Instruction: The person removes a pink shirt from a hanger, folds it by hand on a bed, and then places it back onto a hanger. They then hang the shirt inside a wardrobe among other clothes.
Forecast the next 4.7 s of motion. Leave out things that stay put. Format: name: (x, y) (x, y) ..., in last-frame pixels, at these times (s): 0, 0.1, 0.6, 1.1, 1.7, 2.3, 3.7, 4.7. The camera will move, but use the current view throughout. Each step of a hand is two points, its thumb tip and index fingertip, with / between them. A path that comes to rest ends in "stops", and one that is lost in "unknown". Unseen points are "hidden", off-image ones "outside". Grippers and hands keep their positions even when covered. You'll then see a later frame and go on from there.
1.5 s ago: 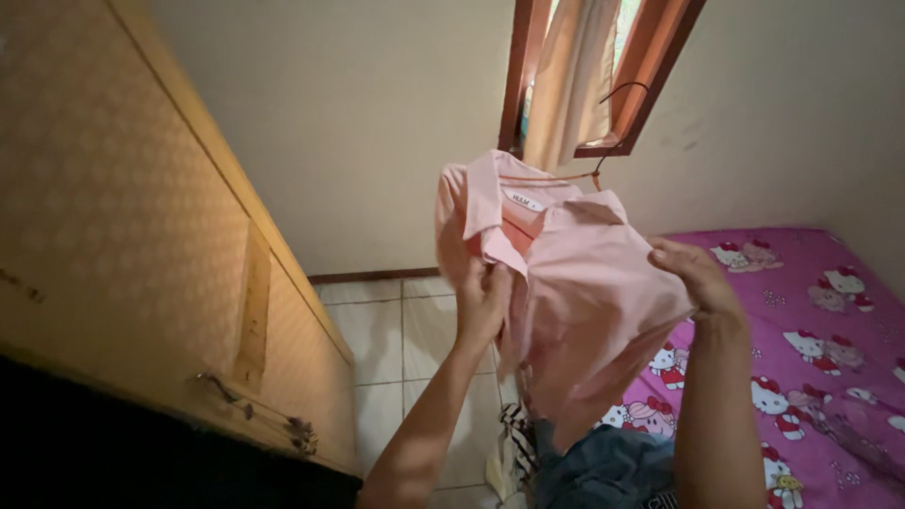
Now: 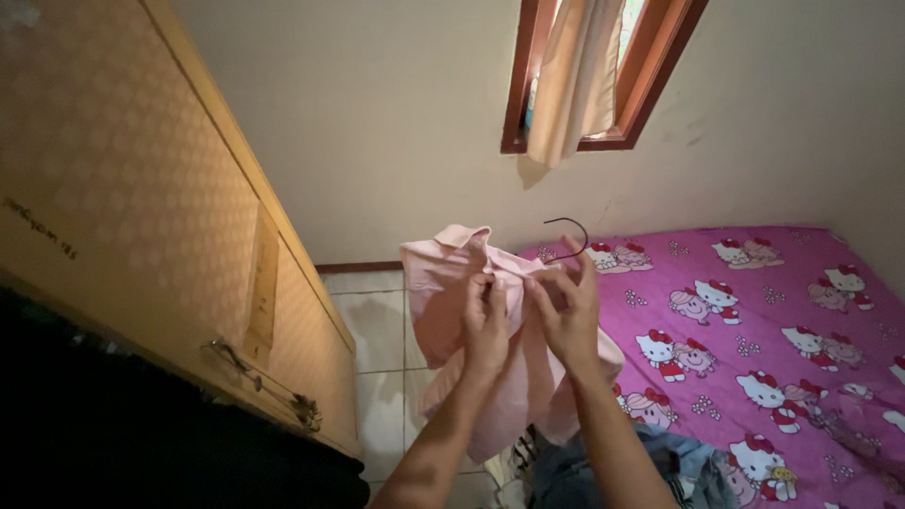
pink collared shirt: (516, 332) (512, 338) (510, 350) (516, 344) (526, 340) (519, 341) (532, 361) (613, 358)
orange wire hanger with black hook: (537, 264) (535, 268) (537, 276) (543, 278) (546, 281) (552, 295) (592, 333) (700, 445)
left hand: (499, 285)/(503, 281) (493, 283)/(496, 277) (521, 299)/(514, 291) (514, 294)/(518, 296) (491, 290)/(497, 293) (450, 263)/(440, 256) (499, 266)/(501, 263) (609, 324)/(606, 319)
right hand: (529, 283)/(537, 274) (526, 287)/(531, 281) (532, 294)/(529, 293) (529, 302)/(529, 291) (567, 276)/(583, 250) (576, 299)/(567, 289) (659, 345)/(652, 336) (762, 463)/(758, 453)

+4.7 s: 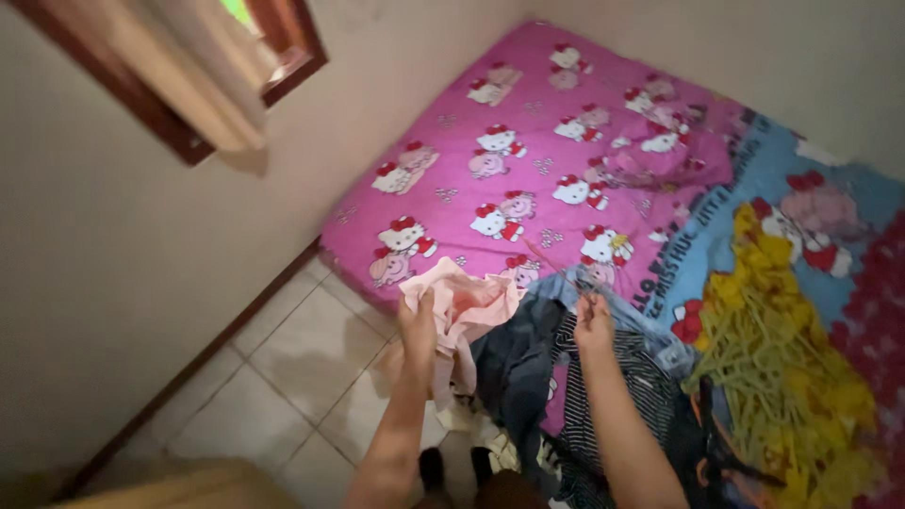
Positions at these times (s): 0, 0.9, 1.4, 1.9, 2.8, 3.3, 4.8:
pink collared shirt: (455, 314) (499, 276) (501, 285) (527, 290) (541, 333) (570, 353) (556, 355)
orange wire hanger with black hook: (561, 277) (733, 468) stops
left hand: (429, 289)/(424, 282) (475, 249)/(471, 237) (479, 247)/(479, 228) (507, 253)/(505, 235) (564, 260)/(576, 259) (585, 329)/(578, 294) (561, 273)/(584, 278)
right hand: (606, 285)/(599, 279) (511, 303)/(512, 285) (541, 290)/(591, 271) (547, 314)/(553, 279) (554, 351)/(617, 302) (662, 284)/(636, 286) (579, 332)/(581, 285)

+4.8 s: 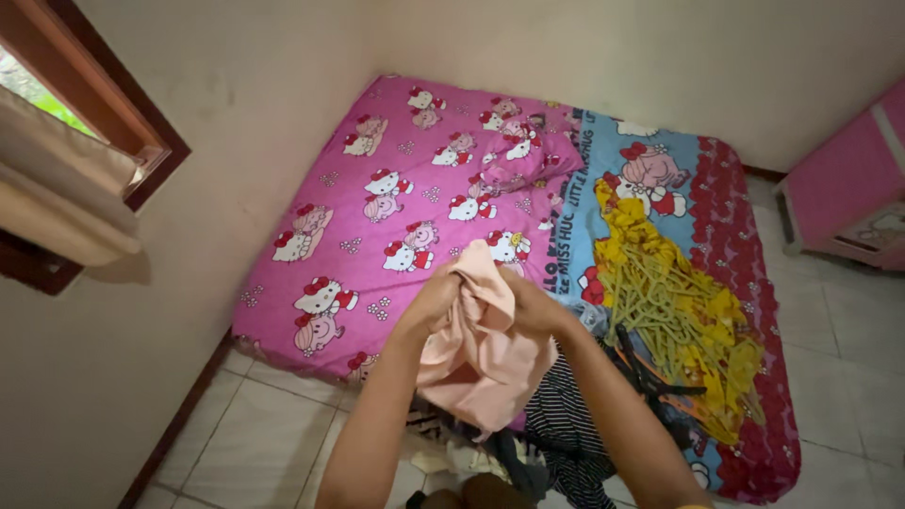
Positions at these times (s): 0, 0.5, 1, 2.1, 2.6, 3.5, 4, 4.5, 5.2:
pink collared shirt: (481, 339) (483, 338) (484, 336) (492, 327) (483, 333) (488, 322) (483, 317) (482, 320) (474, 320)
left hand: (463, 271)/(483, 270) (464, 303)/(462, 292) (472, 313)/(462, 290) (456, 292)/(464, 275) (437, 283)/(449, 265) (449, 284)/(459, 268) (446, 284)/(453, 282) (465, 284)/(474, 277) (500, 334)/(484, 322)
right hand: (490, 311)/(478, 273) (513, 250)/(496, 261) (517, 294)/(498, 269) (507, 302)/(501, 286) (517, 301)/(508, 291) (517, 286)/(516, 262) (516, 275)/(505, 262) (512, 280)/(526, 244) (491, 304)/(481, 303)

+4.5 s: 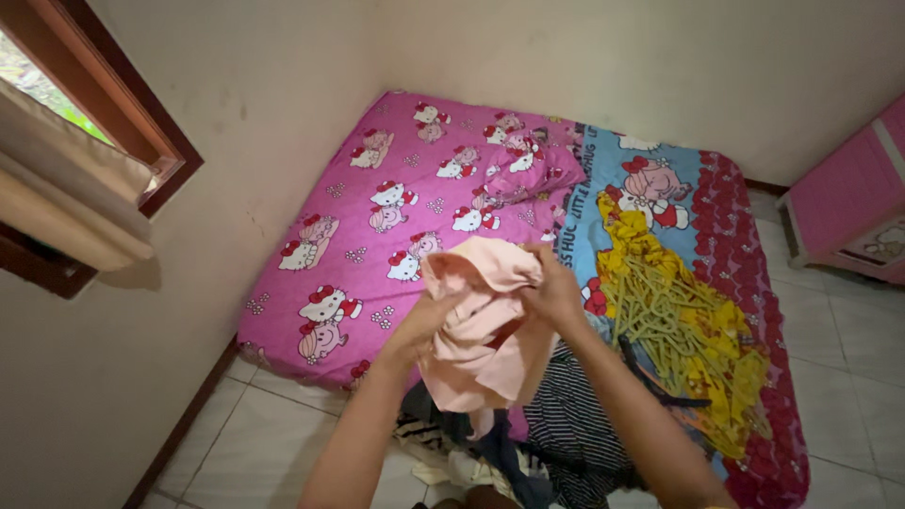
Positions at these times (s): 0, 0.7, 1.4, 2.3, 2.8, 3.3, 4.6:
pink collared shirt: (484, 325) (476, 327) (492, 343) (460, 342) (463, 334) (469, 322) (499, 324)
left hand: (467, 289)/(476, 283) (501, 339)/(485, 328) (461, 296)/(469, 291) (470, 310)/(464, 302) (490, 342)/(487, 327) (504, 335)/(497, 309) (518, 342)/(514, 295)
right hand: (513, 286)/(527, 251) (493, 311)/(483, 311) (492, 315)/(488, 313) (486, 313)/(488, 314) (468, 339)/(455, 319) (470, 318)/(462, 303) (493, 311)/(487, 305)

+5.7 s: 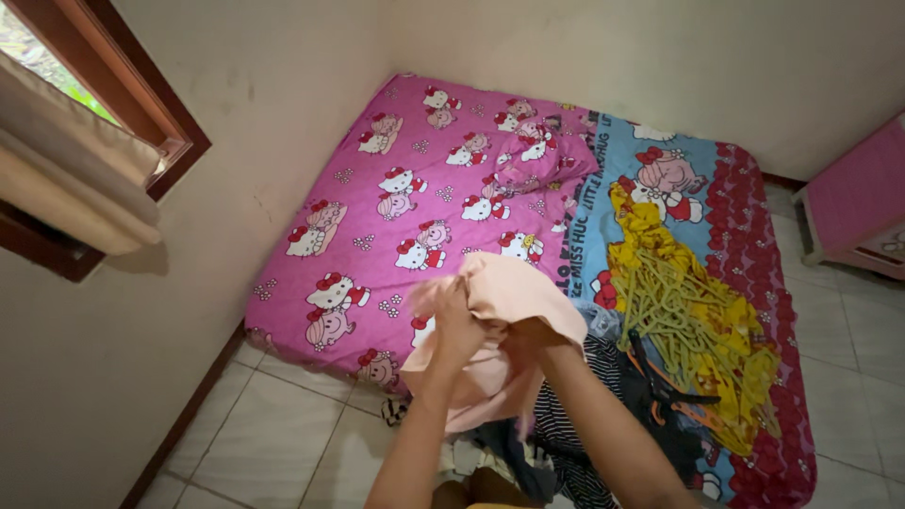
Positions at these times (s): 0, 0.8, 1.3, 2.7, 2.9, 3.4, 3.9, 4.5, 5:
pink collared shirt: (491, 332) (449, 328) (459, 328) (494, 354) (489, 351) (484, 350) (496, 353) (523, 365) (517, 354)
left hand: (504, 318)/(480, 275) (427, 296)/(434, 291) (418, 300)/(398, 275) (481, 297)/(479, 313) (460, 299)/(460, 310) (485, 303)/(485, 318) (491, 313)/(483, 321) (539, 331)/(529, 322) (503, 309)/(497, 307)
right hand: (490, 287)/(483, 288) (543, 277)/(537, 285) (577, 254)/(567, 259) (508, 304)/(515, 299) (523, 310)/(531, 310) (514, 330)/(513, 324) (531, 316)/(535, 316) (545, 319)/(543, 322) (546, 332)/(557, 334)

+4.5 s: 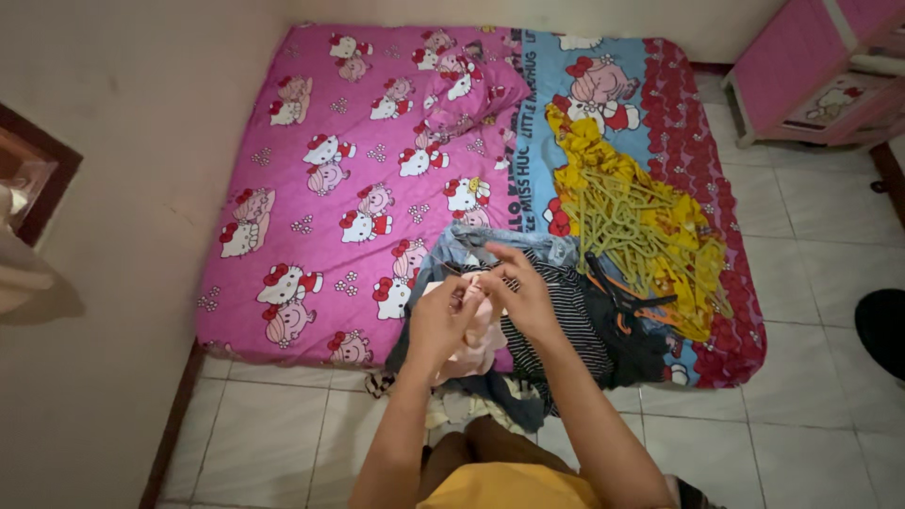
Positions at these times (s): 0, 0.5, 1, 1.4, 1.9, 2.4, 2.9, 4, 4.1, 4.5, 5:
pink collared shirt: (471, 332) (464, 322) (466, 318) (462, 318) (458, 307) (465, 308) (461, 303) (452, 256) (461, 228) (431, 287) (438, 294)
left hand: (480, 294)/(469, 287) (441, 279)/(435, 278) (466, 270)/(457, 268) (474, 274)/(457, 257) (446, 265)/(433, 253) (465, 264)/(462, 252) (458, 261)/(458, 249) (459, 237)/(440, 215) (463, 259)/(444, 241) (400, 211)/(416, 216) (402, 236)/(383, 224)
right hand: (485, 279)/(484, 282) (488, 293)/(500, 292) (477, 282)/(484, 272) (480, 268)/(485, 262) (513, 213)/(520, 211) (492, 259)/(500, 257) (491, 260)/(497, 247) (491, 181)/(481, 191) (496, 169)/(491, 158) (442, 289)/(444, 267) (469, 247)/(481, 234)

